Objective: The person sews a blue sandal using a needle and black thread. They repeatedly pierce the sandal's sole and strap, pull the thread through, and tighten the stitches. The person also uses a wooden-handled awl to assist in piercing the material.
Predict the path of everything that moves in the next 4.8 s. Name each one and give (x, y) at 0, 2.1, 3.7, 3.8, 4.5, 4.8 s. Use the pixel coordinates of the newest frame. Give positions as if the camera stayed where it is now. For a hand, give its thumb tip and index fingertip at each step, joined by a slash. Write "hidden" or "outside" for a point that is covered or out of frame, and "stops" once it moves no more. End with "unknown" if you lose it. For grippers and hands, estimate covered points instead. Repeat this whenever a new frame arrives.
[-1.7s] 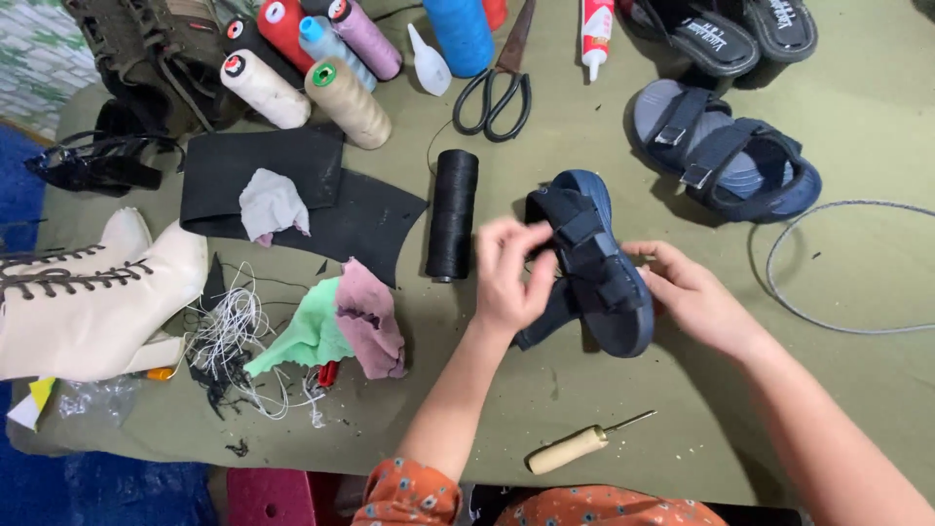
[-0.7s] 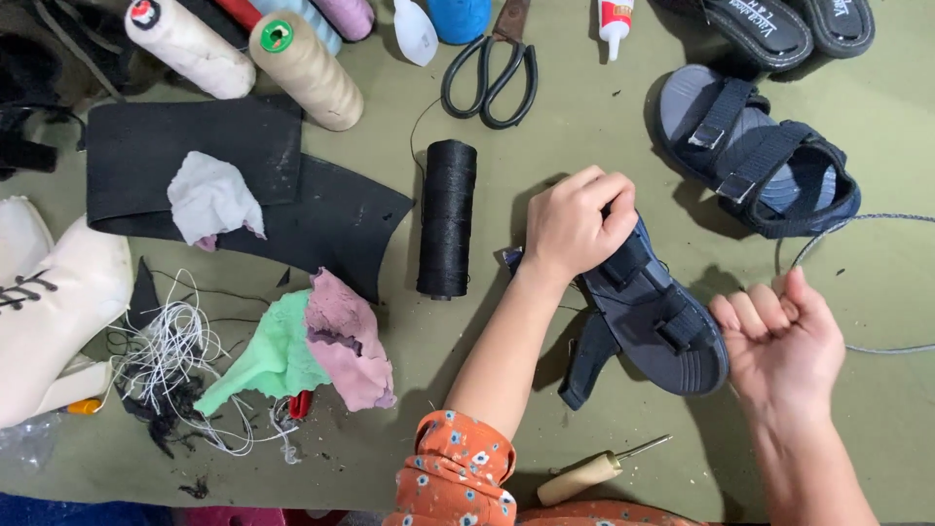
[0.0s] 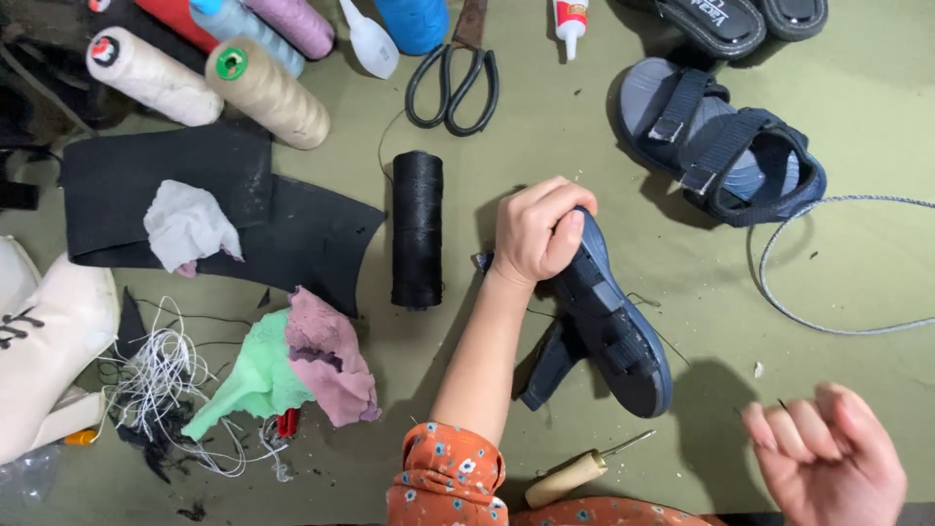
blue strapped sandal: (599, 310) (591, 322) (643, 298) (643, 297) (626, 275) (633, 276)
length of black thread: (665, 340) (668, 438) (710, 297) hidden hidden hidden
left hand: (578, 209)/(591, 215) (545, 216)/(564, 239) (602, 169)/(590, 204) (618, 174)/(610, 199) (631, 305)/(618, 311) (672, 331)/(662, 345)
right hand: (839, 402)/(842, 446) outside (835, 374)/(880, 302) (730, 351)/(768, 280) (664, 326)/(676, 275) (659, 330)/(684, 280)

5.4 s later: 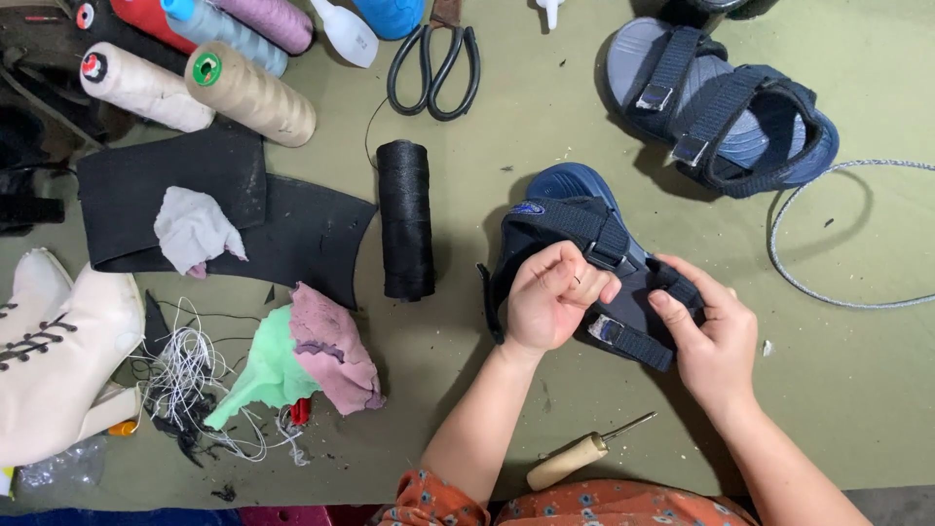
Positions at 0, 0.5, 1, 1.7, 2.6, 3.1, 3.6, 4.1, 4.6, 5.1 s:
blue strapped sandal: (606, 263) (606, 264) (560, 292) (510, 305) (603, 316) (605, 311) (605, 300) (585, 290) (518, 259) (575, 276)
length of black thread: (611, 281) (620, 279) (646, 324) (596, 322) hidden hidden (626, 407) (626, 407) (626, 407) (583, 358)
left hand: (571, 263)/(564, 288) (559, 256)/(551, 278) (506, 251)/(517, 283) (476, 275)/(460, 255) (552, 251)/(567, 239) (547, 250)/(565, 258) (573, 301)/(591, 297) (557, 332)/(557, 275) (494, 330)/(486, 253) (553, 358)/(561, 331)
right hand: (655, 293)/(663, 259) (656, 298)/(663, 262) (590, 459)/(574, 410) (505, 273)/(520, 189) (610, 268)/(640, 208) (648, 230)/(640, 209) (642, 189)/(627, 188) (617, 174)/(583, 170) (592, 230)/(579, 199) (650, 345)/(594, 279)

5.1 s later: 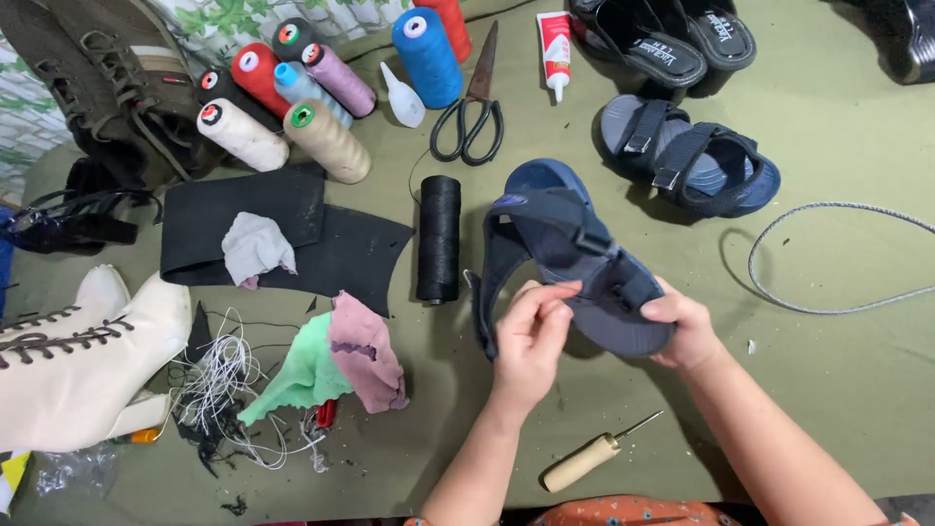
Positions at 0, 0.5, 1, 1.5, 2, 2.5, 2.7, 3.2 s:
blue strapped sandal: (581, 260) (579, 260) (582, 264) (579, 263) (581, 229) (575, 234) (574, 237) (564, 234)
length of black thread: (592, 278) (600, 256) (595, 255) (639, 295) (665, 319) (665, 319) (664, 322) (615, 301)
left hand: (567, 308)/(573, 284) (591, 286)/(590, 270) (610, 324)/(605, 330) (715, 399)/(709, 401) (678, 431)/(679, 431) (643, 293)/(659, 280) (648, 291)/(654, 295) (600, 277)/(618, 281)
right hand: (645, 310)/(596, 264) (623, 245)/(614, 261) (643, 230)/(628, 267) (638, 242)/(653, 275) (611, 241)/(623, 244) (628, 233)/(625, 255) (634, 237)/(630, 258) (605, 239)/(606, 233)

